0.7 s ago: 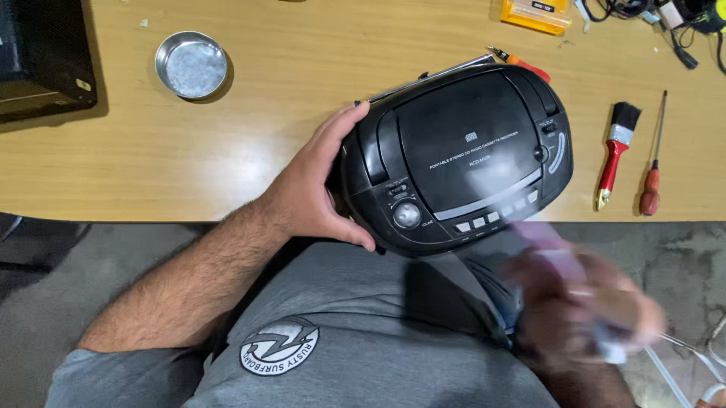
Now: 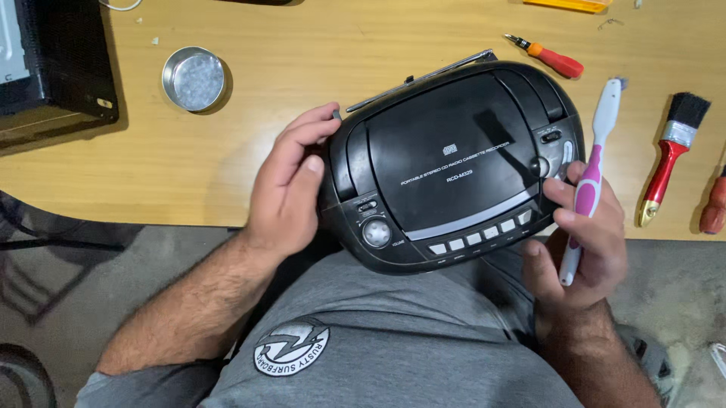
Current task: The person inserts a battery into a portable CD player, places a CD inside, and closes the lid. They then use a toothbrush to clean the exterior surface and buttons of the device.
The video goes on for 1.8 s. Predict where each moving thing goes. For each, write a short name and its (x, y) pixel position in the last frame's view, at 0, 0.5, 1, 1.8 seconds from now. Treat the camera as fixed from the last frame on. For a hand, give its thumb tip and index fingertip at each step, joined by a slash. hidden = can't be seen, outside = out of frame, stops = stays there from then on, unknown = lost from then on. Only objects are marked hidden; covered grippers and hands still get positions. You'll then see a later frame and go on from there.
pink and white toothbrush: (591, 181) (595, 183) (597, 181) (594, 274)
left hand: (317, 163)/(335, 126) (409, 282)/(425, 236) (382, 285)/(372, 252) (384, 279)/(331, 148)
right hand: (535, 242)/(561, 219) (531, 247)/(559, 222) (527, 241)/(560, 220) (660, 292)/(616, 271)

